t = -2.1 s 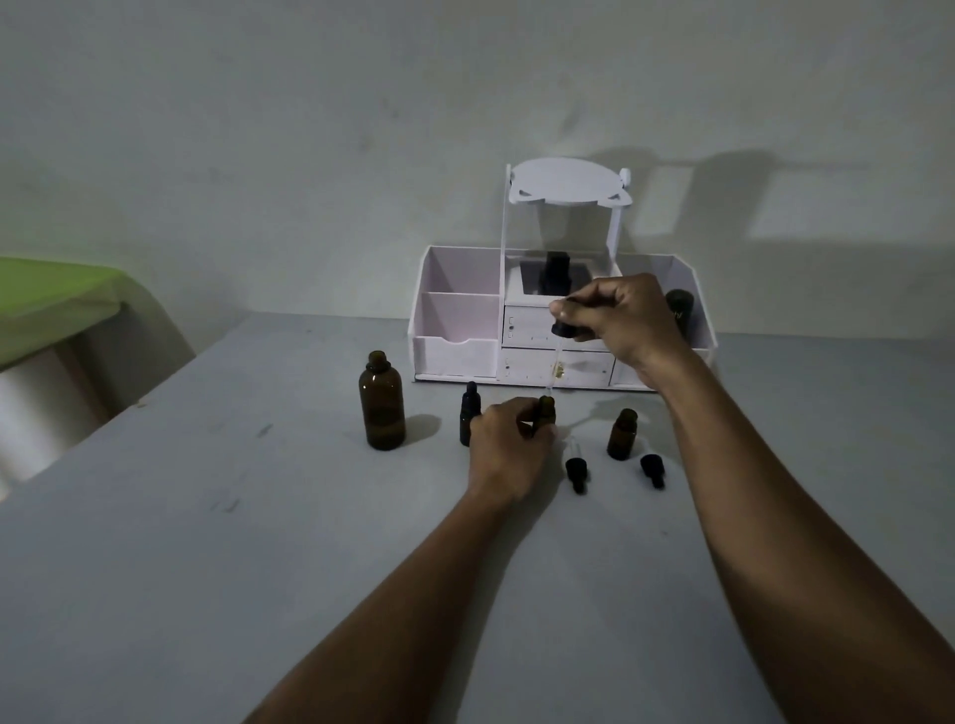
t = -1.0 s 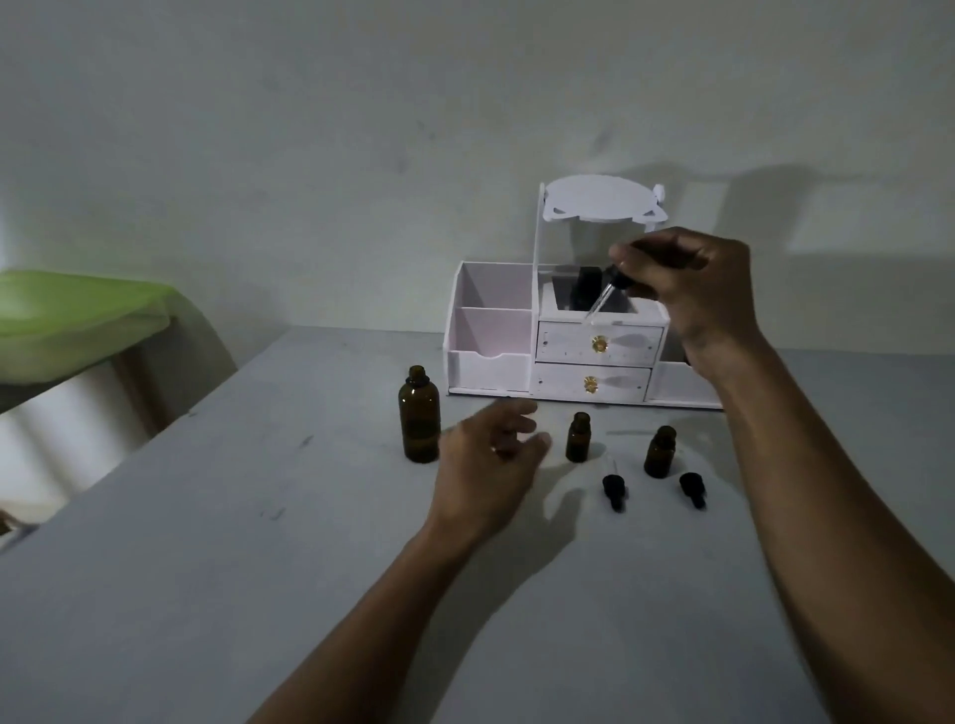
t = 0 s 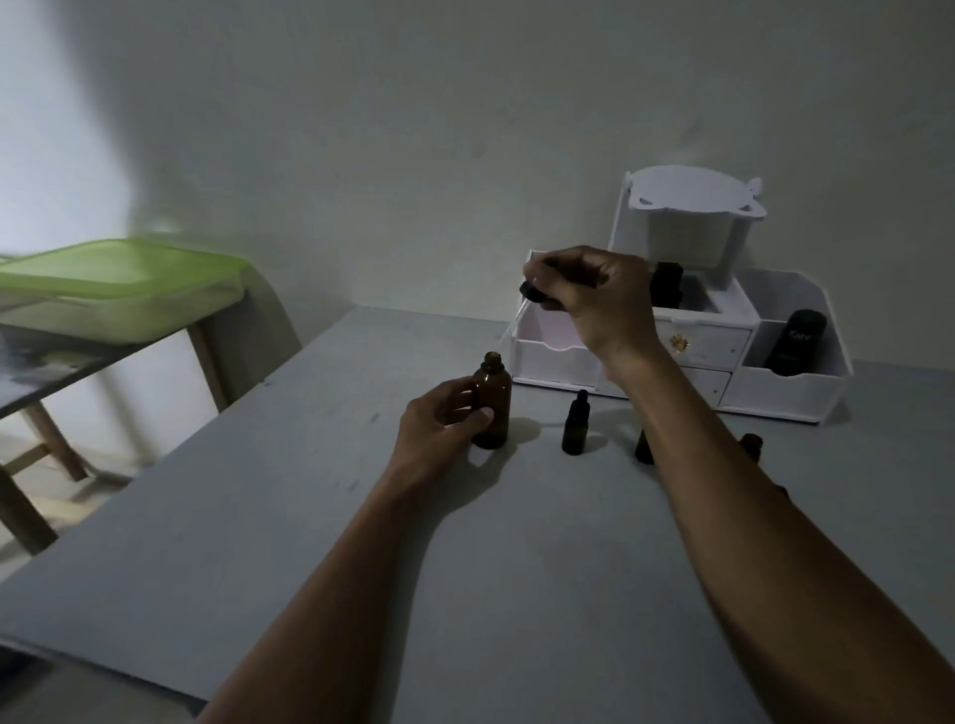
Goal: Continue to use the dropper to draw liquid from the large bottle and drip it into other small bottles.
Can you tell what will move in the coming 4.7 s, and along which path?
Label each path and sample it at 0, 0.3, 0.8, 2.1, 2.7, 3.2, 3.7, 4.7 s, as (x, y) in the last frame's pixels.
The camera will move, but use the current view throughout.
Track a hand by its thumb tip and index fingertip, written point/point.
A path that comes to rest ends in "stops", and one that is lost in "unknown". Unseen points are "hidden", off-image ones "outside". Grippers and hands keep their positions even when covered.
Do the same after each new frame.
large glass dropper with black cap: (533, 291) (499, 322) (490, 363) (718, 276) (712, 333) (694, 348) (702, 338) (533, 293)
left hand: (486, 416)/(479, 378) (487, 413)/(477, 377) (486, 410)/(476, 376) (618, 411)/(621, 386) (677, 444)/(636, 408) (656, 444)/(651, 421) (665, 452)/(636, 409) (488, 416)/(478, 374)
right hand: (529, 268)/(532, 264) (494, 301)/(494, 297) (483, 339)/(486, 335) (718, 244)/(720, 239) (705, 309)/(706, 305) (685, 324)/(689, 325) (693, 315)/(693, 309) (533, 269)/(535, 261)

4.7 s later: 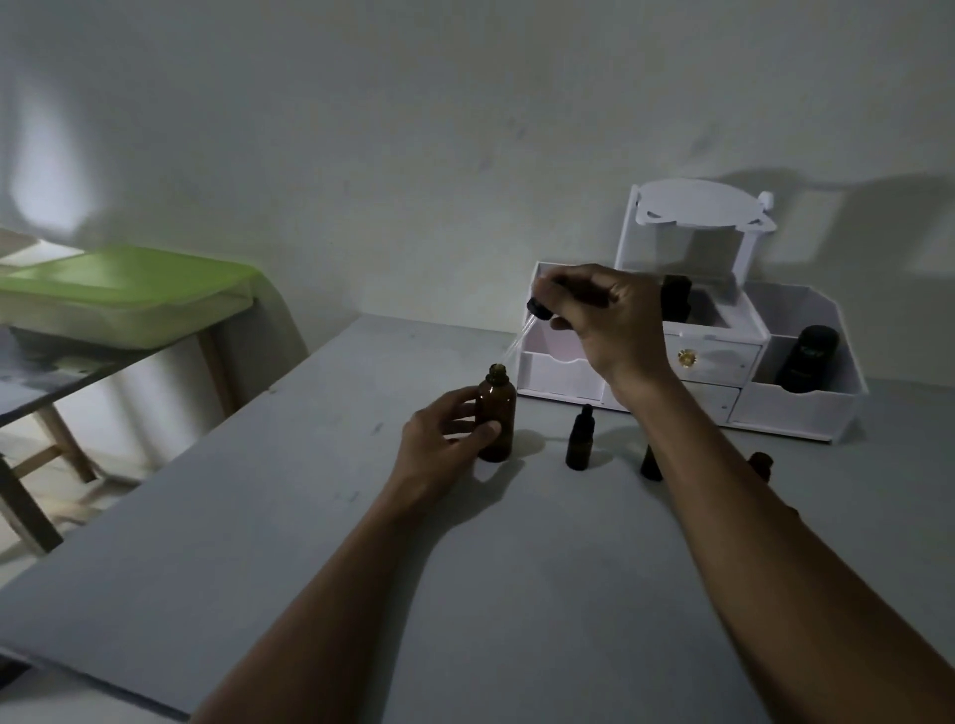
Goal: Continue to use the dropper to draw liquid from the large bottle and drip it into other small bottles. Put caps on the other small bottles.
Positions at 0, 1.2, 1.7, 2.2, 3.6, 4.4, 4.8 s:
large glass dropper with black cap: (539, 307) (500, 371) stops
small black dropper cap: (694, 511) (694, 511) (720, 396) (674, 421) (667, 433) stops
left hand: (492, 429)/(482, 387) (663, 448)/(650, 405) (658, 463)/(639, 421) (663, 460)/(671, 443) stops
right hand: (539, 283)/(541, 275) (705, 517)/(664, 483) (713, 408)/(711, 381) (662, 428)/(669, 408) (678, 426)/(673, 396) (672, 431)/(668, 406) (669, 431)/(671, 410)

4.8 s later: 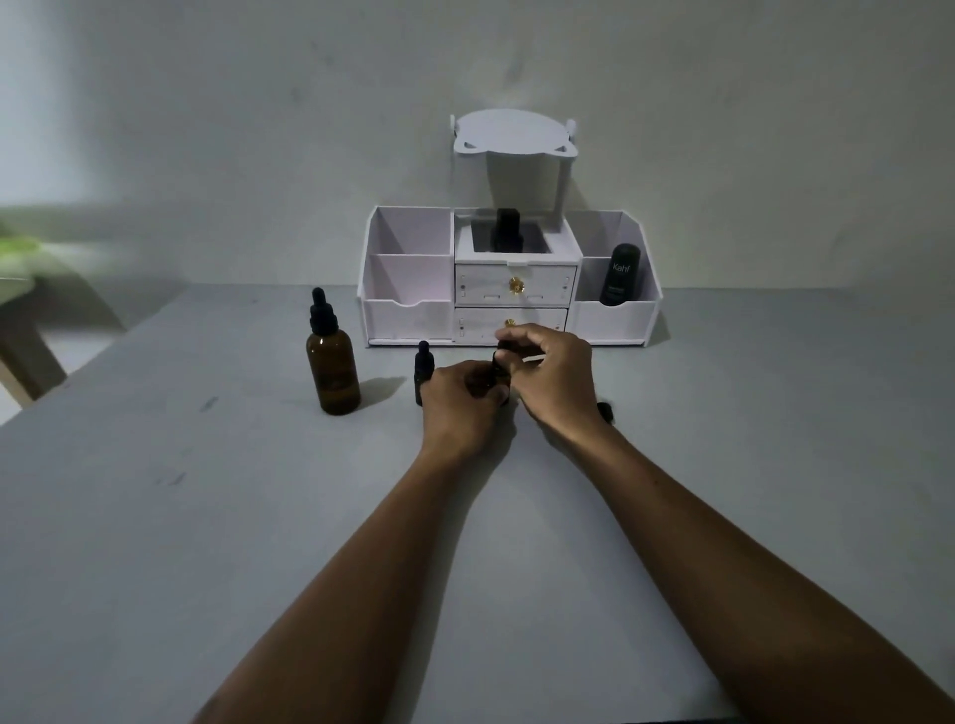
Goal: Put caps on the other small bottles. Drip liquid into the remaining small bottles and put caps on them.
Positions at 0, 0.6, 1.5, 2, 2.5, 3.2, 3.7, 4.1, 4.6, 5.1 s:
large glass dropper with black cap: (322, 318) (322, 318) (321, 320) (319, 257) (549, 189) (608, 274) (603, 288) (602, 288) (622, 241) (425, 209)
left hand: (499, 384)/(503, 366) (329, 335)/(315, 314) (341, 375)/(319, 342) (349, 372)/(310, 329) (492, 360)/(489, 349) (579, 391)/(561, 357) (571, 393)/(566, 362) (571, 392)/(565, 363) (565, 397)/(555, 367) (299, 340)/(284, 312)
right hand: (501, 353)/(501, 333) (444, 304)/(443, 282) (311, 294)/(316, 290) (313, 230)/(318, 233) (552, 162)/(545, 162) (602, 254)/(599, 255) (598, 271)/(596, 270) (598, 271)/(594, 270) (617, 218)/(616, 219) (429, 191)/(432, 184)

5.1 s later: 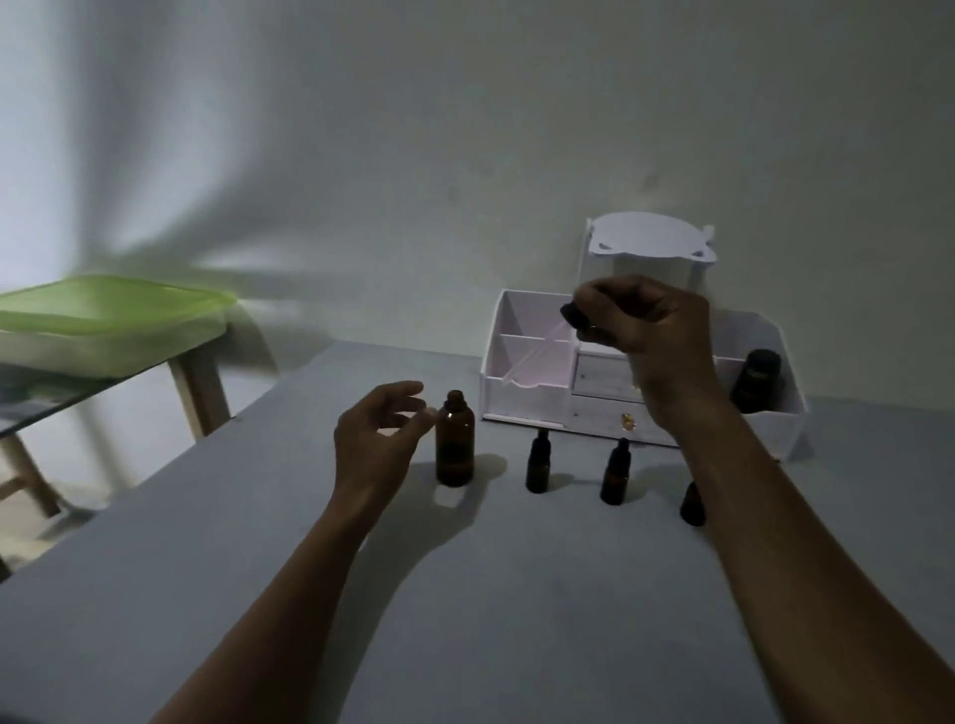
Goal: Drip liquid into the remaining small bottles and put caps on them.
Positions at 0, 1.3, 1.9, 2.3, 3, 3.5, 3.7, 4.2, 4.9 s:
large glass dropper with black cap: (575, 315) (453, 401) (453, 402) (463, 339) (747, 310) (747, 387) (741, 394) (745, 398) (772, 362)
left hand: (433, 413)/(424, 385) (452, 445)/(442, 412) (454, 446)/(444, 412) (450, 450)/(443, 412) (676, 488)/(663, 452) (715, 506)/(679, 457) (706, 506)/(689, 467) (696, 506)/(687, 468) (709, 524)/(683, 471)
right hand: (578, 298)/(581, 292) (447, 381)/(447, 370) (448, 378)/(449, 374) (460, 321)/(459, 315) (752, 288)/(743, 283) (742, 371)/(738, 365) (736, 376)/(731, 370) (735, 380)/(740, 378) (767, 336)/(768, 334)

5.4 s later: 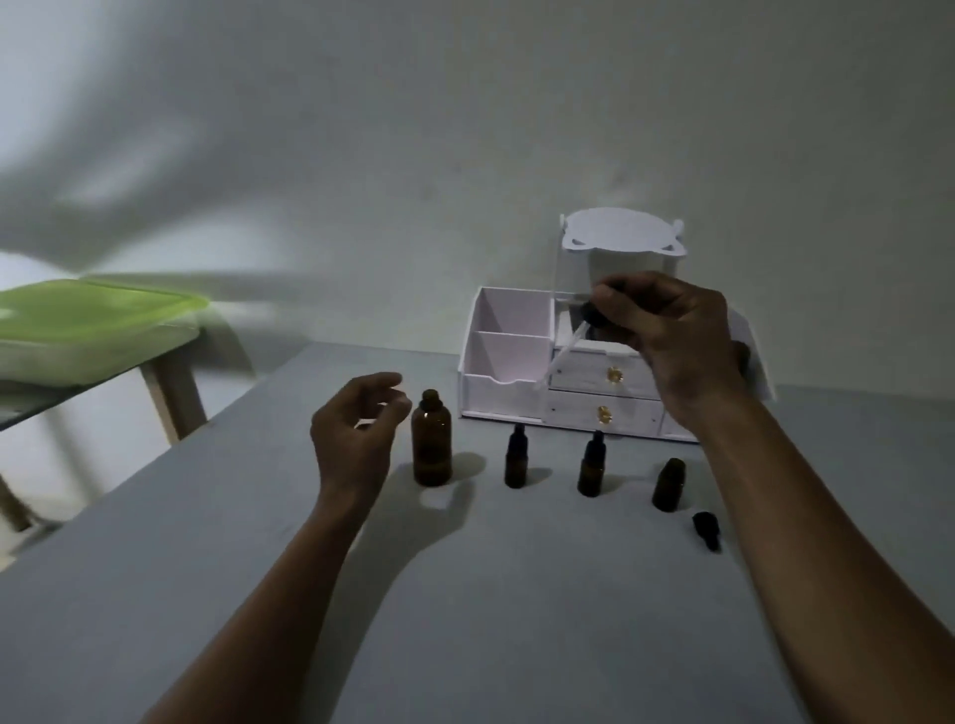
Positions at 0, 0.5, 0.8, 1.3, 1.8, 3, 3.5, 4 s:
large glass dropper with black cap: (594, 313) (475, 325) (446, 336) (430, 399) (429, 400) (721, 309) (714, 377) (704, 389)
left hand: (408, 402)/(405, 381) (430, 462)/(423, 415) (431, 450)/(422, 412) (427, 455)/(421, 414) (428, 455)/(422, 416) (639, 469)/(633, 430) (682, 497)/(648, 450) (669, 492)/(660, 461)
right hand: (596, 294)/(598, 283) (479, 311)/(480, 299) (445, 319)/(444, 309) (422, 378)/(420, 370) (422, 377)/(422, 373) (718, 283)/(720, 280) (705, 357)/(707, 353) (701, 372)/(699, 364)

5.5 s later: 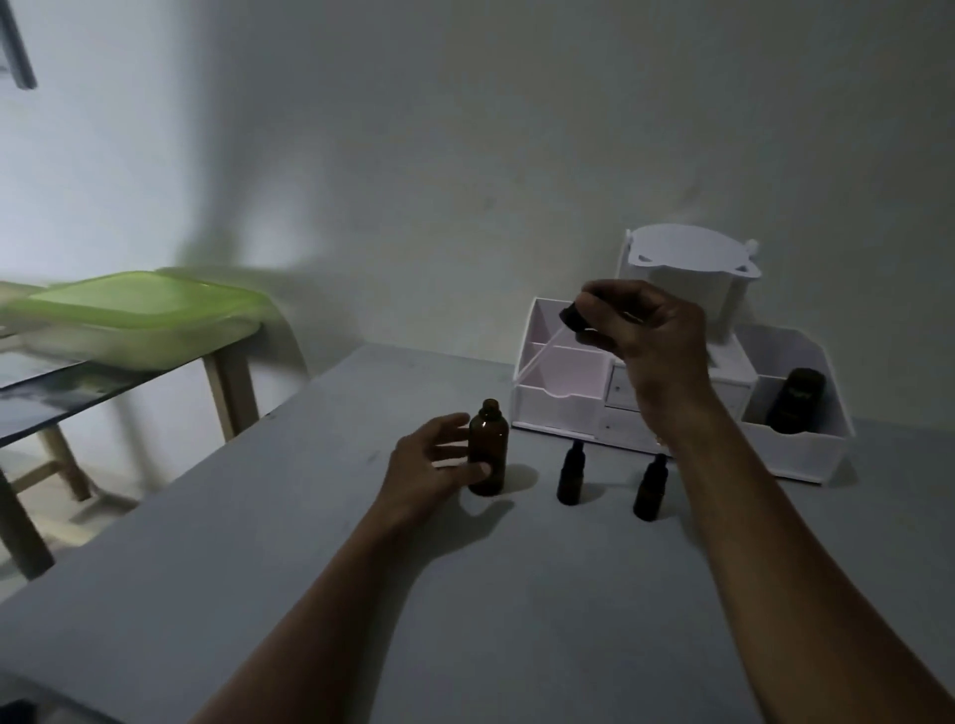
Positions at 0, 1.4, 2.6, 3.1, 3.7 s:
large glass dropper with black cap: (575, 316) (487, 408) stops
small black dropper cap: (773, 562) (773, 562) (799, 517) (762, 478) (746, 486)
left hand: (483, 472)/(471, 420) (478, 472)/(473, 427) (736, 539)/(716, 482) (739, 529)/(748, 503) (740, 527)/(748, 503)
right hand: (581, 303)/(586, 288) (482, 392)/(484, 374) (793, 535)/(779, 502) (756, 492)/(755, 463) (747, 493)/(750, 469)

